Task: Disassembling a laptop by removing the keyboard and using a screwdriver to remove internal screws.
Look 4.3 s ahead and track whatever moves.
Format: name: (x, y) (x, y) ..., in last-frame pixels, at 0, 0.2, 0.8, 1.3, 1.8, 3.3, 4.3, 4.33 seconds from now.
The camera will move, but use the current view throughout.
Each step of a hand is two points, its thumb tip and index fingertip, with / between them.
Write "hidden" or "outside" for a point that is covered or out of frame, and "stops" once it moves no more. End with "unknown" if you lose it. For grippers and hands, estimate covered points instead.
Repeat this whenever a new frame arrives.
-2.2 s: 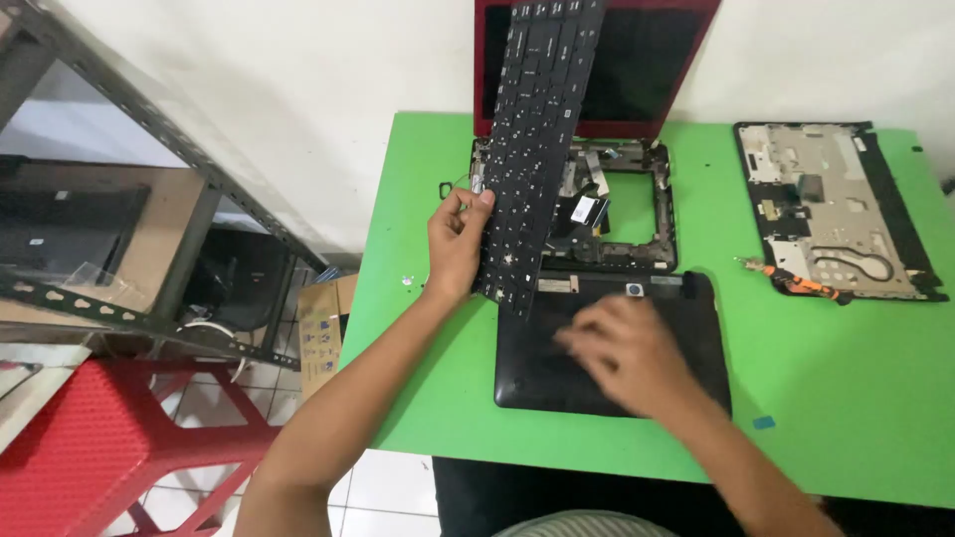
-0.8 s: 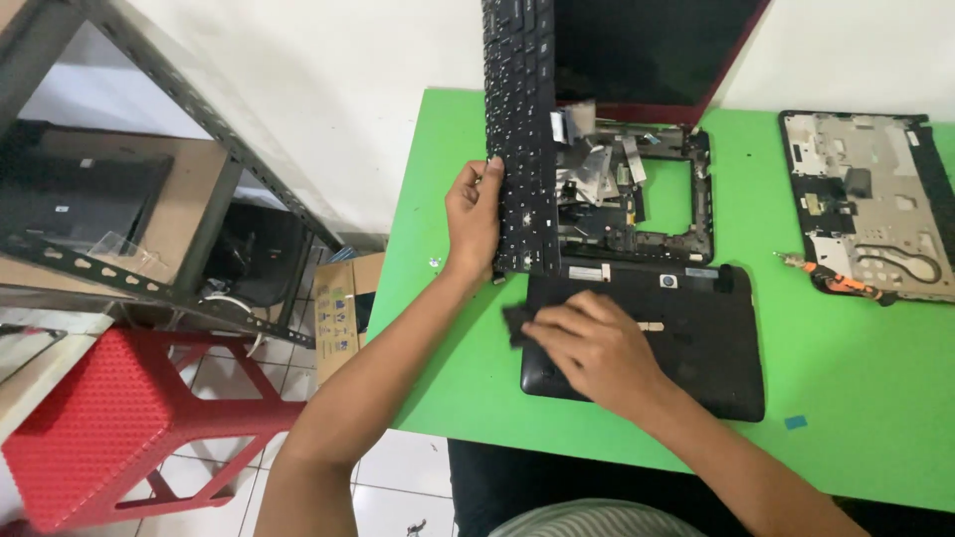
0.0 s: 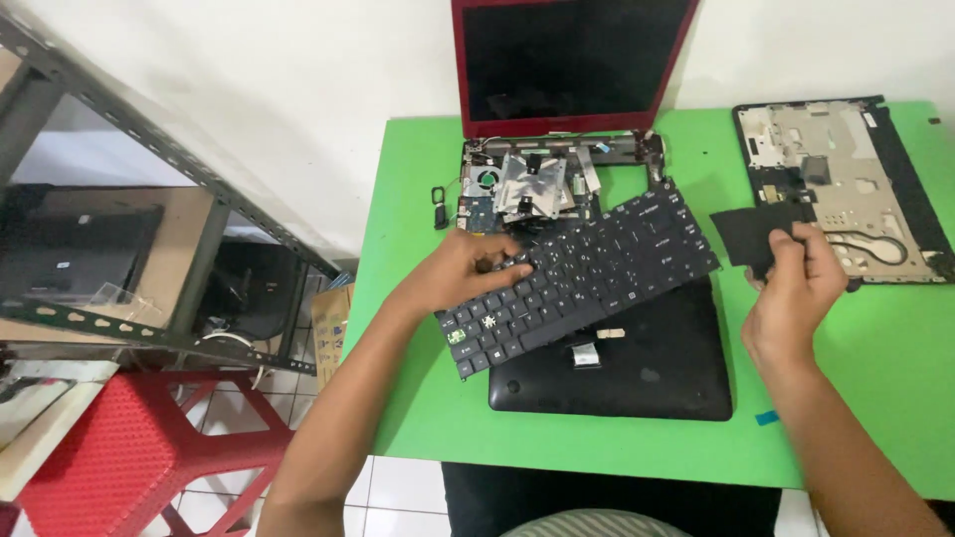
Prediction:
black laptop keyboard with silver back: (575, 280) (591, 314) (604, 324) (592, 285) (612, 313) (635, 366) (628, 363) (629, 362)
small black cloth: (757, 236) (751, 244) (747, 245) (767, 243) (778, 252) (755, 256) (721, 257) (722, 255)
left hand: (527, 273)/(520, 274) (548, 295)/(542, 287) (577, 384)/(591, 314) (571, 312)/(551, 313) (579, 344)/(560, 330) (616, 421)/(630, 353) (617, 421)/(647, 361) (616, 415)/(640, 361)
right hand: (778, 239)/(778, 241) (776, 244)/(775, 252) (774, 248)/(770, 249) (789, 251)/(799, 281) (796, 256)/(799, 272) (779, 257)/(776, 252) (747, 250)/(738, 253) (747, 249)/(739, 252)

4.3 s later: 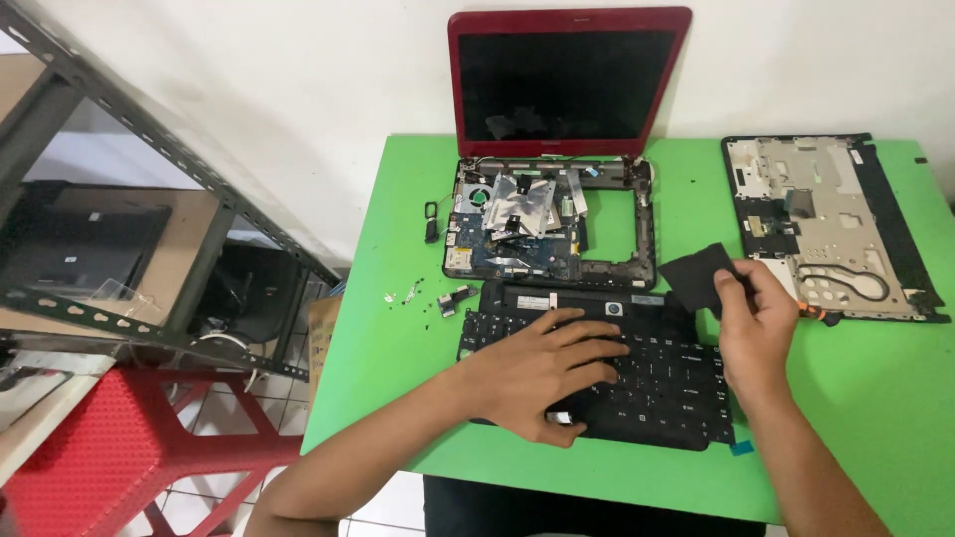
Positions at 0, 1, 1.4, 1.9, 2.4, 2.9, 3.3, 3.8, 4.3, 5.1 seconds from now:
black laptop keyboard with silver back: (597, 379) (582, 372) (573, 366) stops
small black cloth: (698, 279) (657, 294) (619, 357) (618, 353) (627, 349) (617, 356) (614, 354) (617, 357) (625, 354) (629, 351)
left hand: (582, 430)/(608, 378) (560, 373)/(559, 320) (563, 368)/(556, 322) (563, 361)/(560, 319) (560, 357)/(592, 330) (559, 360)/(582, 335) stops
right hand: (722, 275)/(715, 277) (668, 293)/(671, 284) (612, 361)/(612, 348) (611, 363)/(596, 346) (623, 362)/(601, 342) (614, 377)/(609, 357) (617, 370)/(606, 351) (623, 375)/(608, 359) (630, 365)/(616, 346) (631, 362)/(620, 349)

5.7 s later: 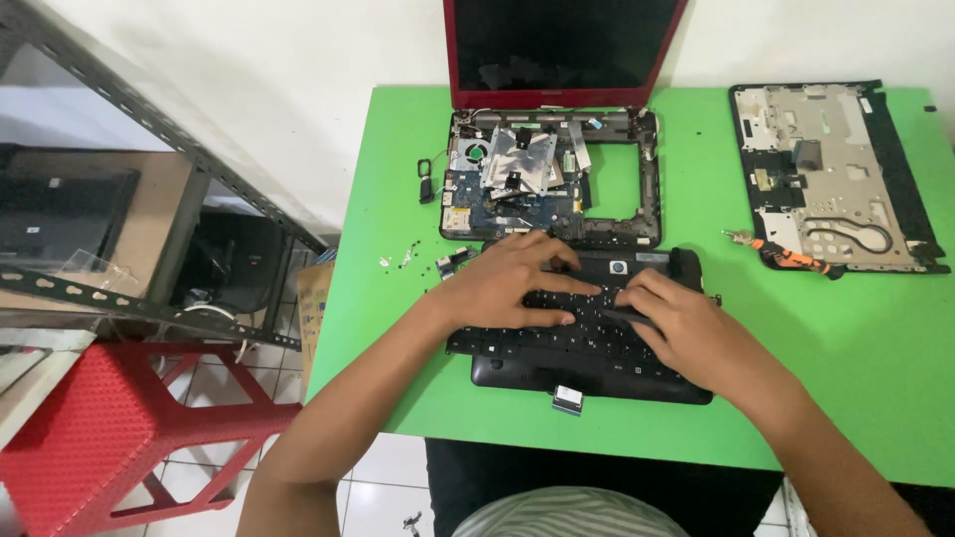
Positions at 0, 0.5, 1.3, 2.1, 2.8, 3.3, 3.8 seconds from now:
small black cloth: (636, 313) (634, 310) (649, 324) (671, 318) (630, 302) stops
right hand: (634, 326)/(625, 314) (634, 322)/(627, 311) (662, 331)/(634, 316) (647, 312)/(641, 297) (622, 301)/(618, 293) (618, 291)/(618, 278) (620, 298)/(619, 287)

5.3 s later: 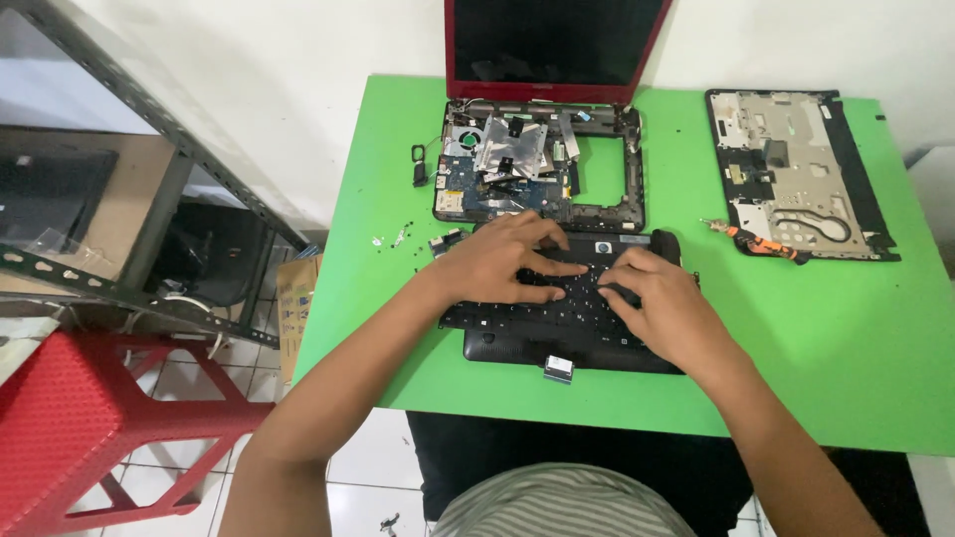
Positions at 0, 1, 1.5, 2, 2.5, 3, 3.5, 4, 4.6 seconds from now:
small black cloth: (624, 295) (661, 314) (661, 317) (653, 311) (632, 300) (600, 298) (606, 299) (623, 300) (616, 299)
left hand: (560, 297)/(576, 277) (560, 296)/(586, 272) (560, 294)/(578, 274) (560, 295)/(579, 273) (561, 294)/(579, 274) (560, 296)/(577, 274) (559, 295)/(578, 273) (551, 276)/(572, 276) (551, 272)/(575, 272)
right hand: (606, 294)/(600, 290) (643, 318)/(627, 309) (646, 318)/(632, 315) (642, 316)/(618, 282) (620, 307)/(602, 269) (589, 302)/(572, 276) (594, 303)/(579, 287) (614, 305)/(599, 288) (612, 305)/(598, 291)

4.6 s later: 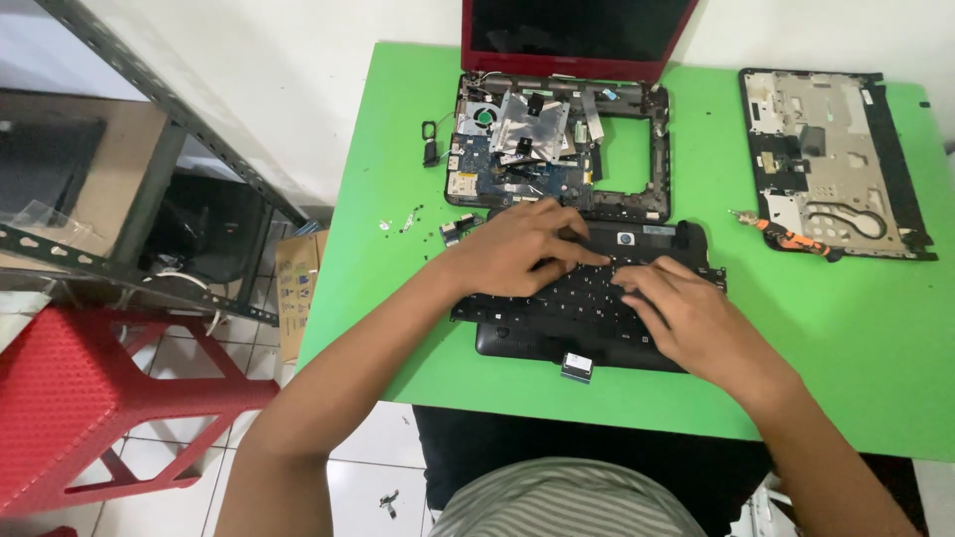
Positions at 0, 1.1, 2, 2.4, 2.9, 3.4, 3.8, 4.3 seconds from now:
small black cloth: (639, 295) (628, 315) (652, 320) (613, 314) (589, 307) (607, 310) (647, 313) (615, 326)
left hand: (571, 264)/(596, 265) (578, 265)/(602, 265) (592, 344)/(612, 271) stops
right hand: (634, 301)/(620, 286) (618, 318)/(607, 306) (643, 330)/(623, 308) (606, 320)/(593, 307) (583, 312)/(568, 294) (599, 320)/(587, 306) (647, 324)/(632, 312) (613, 335)/(596, 324)

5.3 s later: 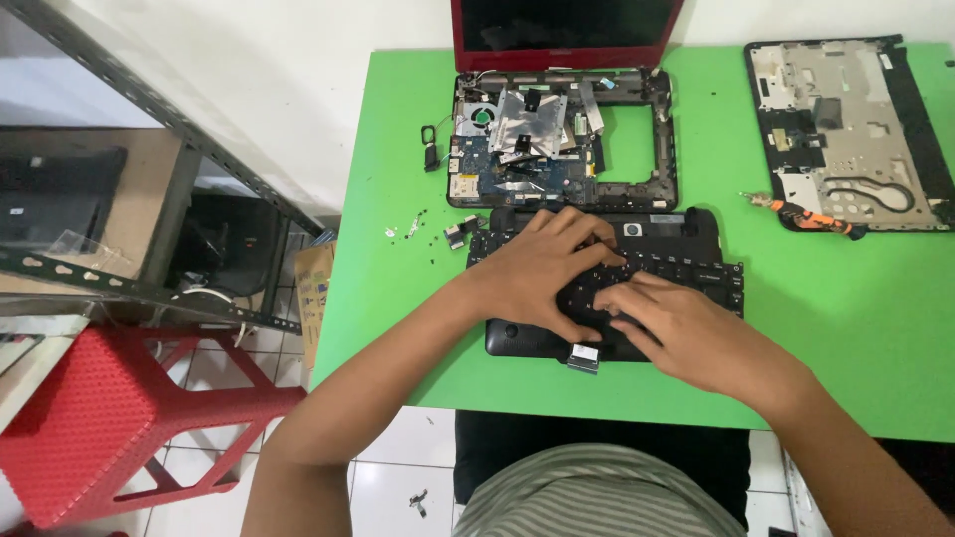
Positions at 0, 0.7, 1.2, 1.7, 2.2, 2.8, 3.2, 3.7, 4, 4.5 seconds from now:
black laptop keyboard with silver back: (604, 286) (602, 287) (606, 287) (600, 288) (620, 278) (631, 263) (626, 285) (610, 283) (602, 285) (604, 288)
small black cloth: (624, 318) (598, 312) (589, 312) (683, 295) (855, 222) (760, 255) (799, 228) (617, 293) (668, 227) (687, 193)
left hand: (603, 347)/(610, 270) (600, 347)/(603, 271) (592, 340)/(606, 269) (598, 341)/(617, 264) (607, 310)/(599, 285) (581, 240)/(608, 244) (566, 213)/(588, 190) (598, 313)/(609, 251) (598, 319)/(608, 241) (598, 319)/(604, 197)
right hand: (619, 327)/(606, 314) (589, 321)/(574, 306) (582, 319)/(566, 307) (671, 308)/(657, 284) (878, 197)/(885, 185) (791, 212)/(751, 217) (782, 216)/(803, 199) (620, 312)/(605, 308) (665, 231)/(662, 221) (681, 193)/(682, 181)

